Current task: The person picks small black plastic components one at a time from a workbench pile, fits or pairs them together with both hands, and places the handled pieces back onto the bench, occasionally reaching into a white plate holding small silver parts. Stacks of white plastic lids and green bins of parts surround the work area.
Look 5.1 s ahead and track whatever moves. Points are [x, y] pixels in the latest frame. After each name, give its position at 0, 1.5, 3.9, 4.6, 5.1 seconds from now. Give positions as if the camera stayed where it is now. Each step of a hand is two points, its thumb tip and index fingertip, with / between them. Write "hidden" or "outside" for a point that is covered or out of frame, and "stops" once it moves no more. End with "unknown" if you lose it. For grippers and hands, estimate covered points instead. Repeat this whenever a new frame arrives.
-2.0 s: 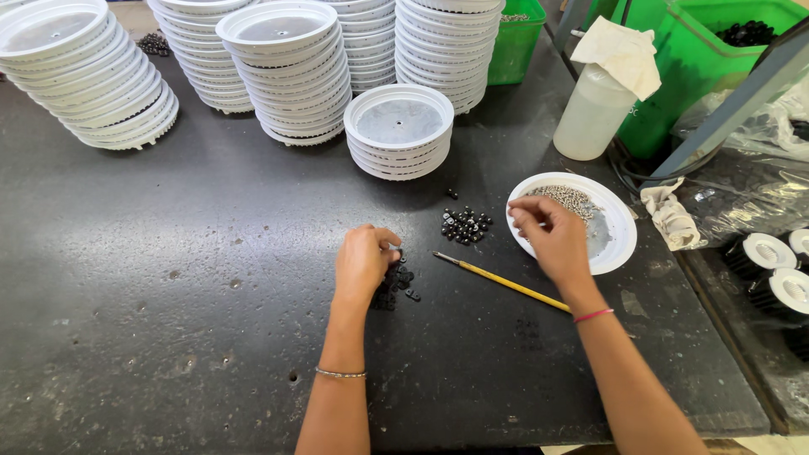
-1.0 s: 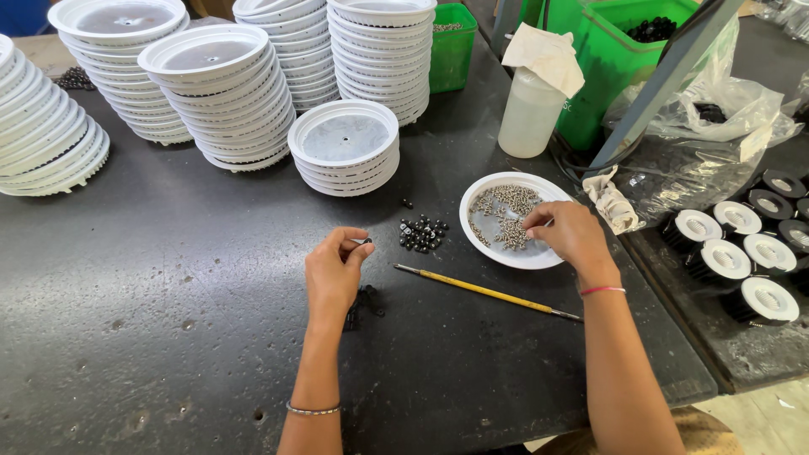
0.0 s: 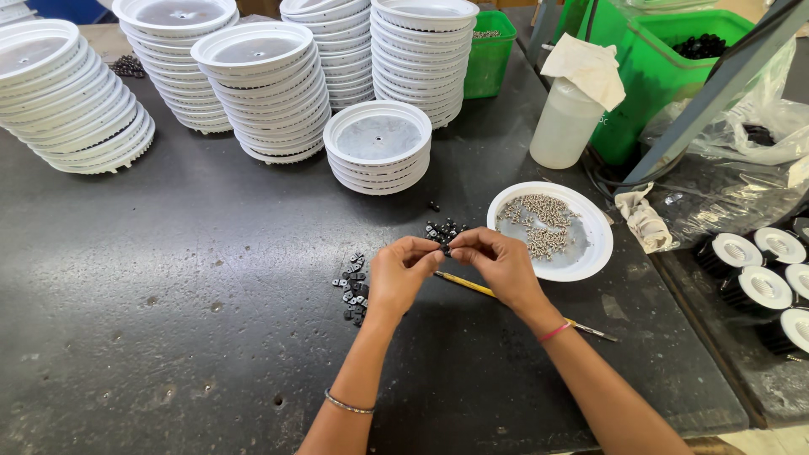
small black plastic clip: [445, 249] [451, 247] [473, 236] [453, 249] [454, 250]
left hand: [439, 255]/[435, 248] [451, 256]/[447, 247] [466, 249]/[463, 243] [453, 255]/[448, 250] [452, 259]/[448, 252]
right hand: [460, 250]/[456, 243] [460, 249]/[455, 244] [477, 235]/[479, 236] [462, 250]/[465, 244] [462, 252]/[464, 244]

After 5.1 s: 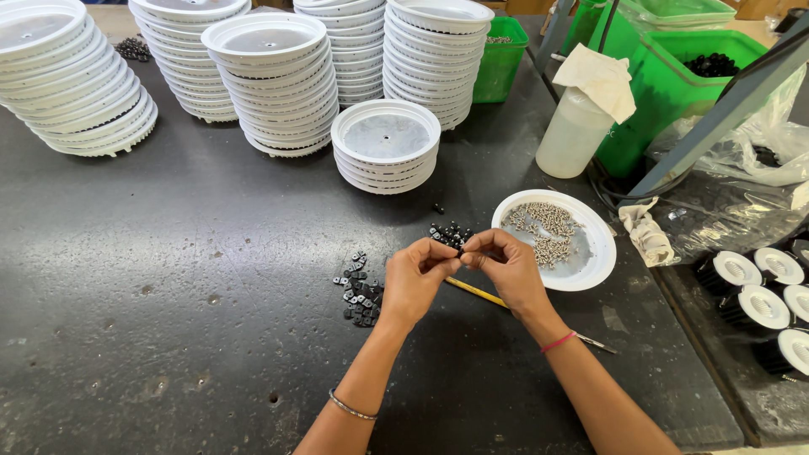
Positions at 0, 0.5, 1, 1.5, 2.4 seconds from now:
left hand: [456, 263]/[453, 256] [456, 266]/[452, 260] [375, 241]/[370, 233] [355, 249]/[349, 244] [366, 241]/[360, 236]
right hand: [466, 256]/[469, 248] [469, 260]/[463, 253] [473, 243]/[470, 235] [495, 234]/[489, 227] [542, 225]/[541, 220]

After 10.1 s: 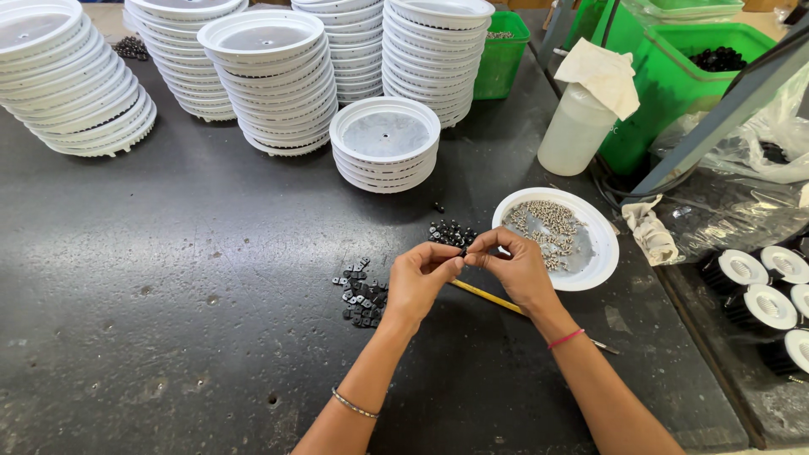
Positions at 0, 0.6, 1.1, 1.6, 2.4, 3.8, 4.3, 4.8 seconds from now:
small black plastic clip: hidden hidden hidden hidden [424, 249] [452, 253] stops
left hand: [459, 262]/[458, 254] [461, 269]/[459, 261] [384, 240]/[380, 230] [355, 255]/[349, 250] [422, 254]/[415, 244] [447, 261]/[443, 253] [447, 263]/[444, 254] [451, 262]/[449, 251]
right hand: [472, 257]/[474, 252] [472, 258]/[470, 254] [474, 243]/[472, 232] [512, 227]/[507, 218] [526, 236]/[530, 230] [459, 262]/[464, 253] [461, 263]/[460, 252] [466, 260]/[459, 252]

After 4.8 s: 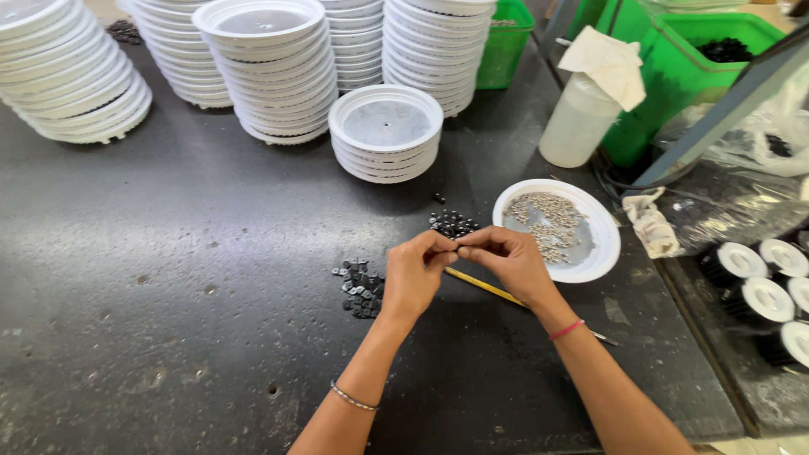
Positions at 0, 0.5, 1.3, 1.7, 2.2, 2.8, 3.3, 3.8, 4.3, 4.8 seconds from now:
small black plastic clip: [456, 246] [430, 229] [449, 230] [451, 235] [460, 242] [465, 249] [460, 245] [461, 250] [459, 247] [452, 253]
tiny silver screw: hidden hidden hidden [470, 231] [461, 241] [466, 248] [461, 244] [462, 249] [460, 246] [453, 253]
left hand: [452, 253]/[450, 243] [424, 231]/[418, 225] [443, 239]/[444, 228] [447, 243]/[446, 234] [458, 251]/[455, 246] [458, 257]/[457, 250] [456, 252]/[451, 246] [459, 257]/[454, 252] [461, 257]/[456, 253] [402, 240]/[390, 225]
right hand: [467, 251]/[461, 243] [539, 215]/[543, 204] [521, 218]/[526, 215] [481, 233]/[477, 227] [469, 244]/[471, 238] [474, 252]/[468, 244] [471, 247]/[465, 239] [465, 249]/[467, 246] [465, 244]/[466, 243] [460, 256]/[458, 248]

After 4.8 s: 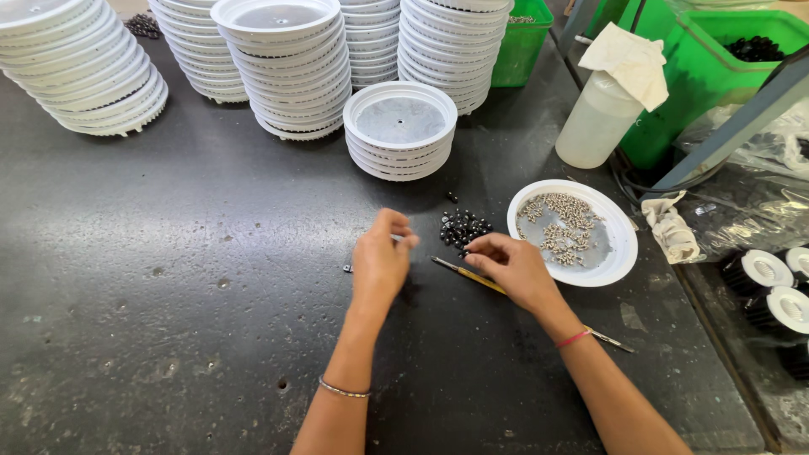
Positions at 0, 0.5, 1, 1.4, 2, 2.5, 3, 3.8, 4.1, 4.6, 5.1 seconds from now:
small black plastic clip: hidden hidden hidden [392, 232] [470, 251] [457, 245] [458, 239] [466, 242] [470, 244] [470, 243] [461, 235]
tiny silver screw: hidden hidden hidden hidden hidden hidden [486, 230] [470, 242] [473, 243] [470, 242] [461, 235]
left hand: [413, 238]/[402, 222] [357, 229]/[353, 224] [370, 260]/[364, 255] [390, 238]/[381, 236] [474, 259]/[462, 245] [454, 252]/[454, 240] [455, 246]/[454, 238] [463, 249]/[462, 243] [466, 252]/[463, 244] [465, 252]/[465, 244] [450, 242]/[449, 236]
right hand: [472, 256]/[469, 247] [519, 219]/[513, 211] [547, 208]/[543, 200] [567, 215]/[568, 206] [556, 240]/[554, 229] [551, 242]/[551, 232] [492, 237]/[492, 230] [480, 246]/[476, 239] [480, 246]/[478, 238] [480, 248]/[475, 241] [514, 234]/[514, 222]

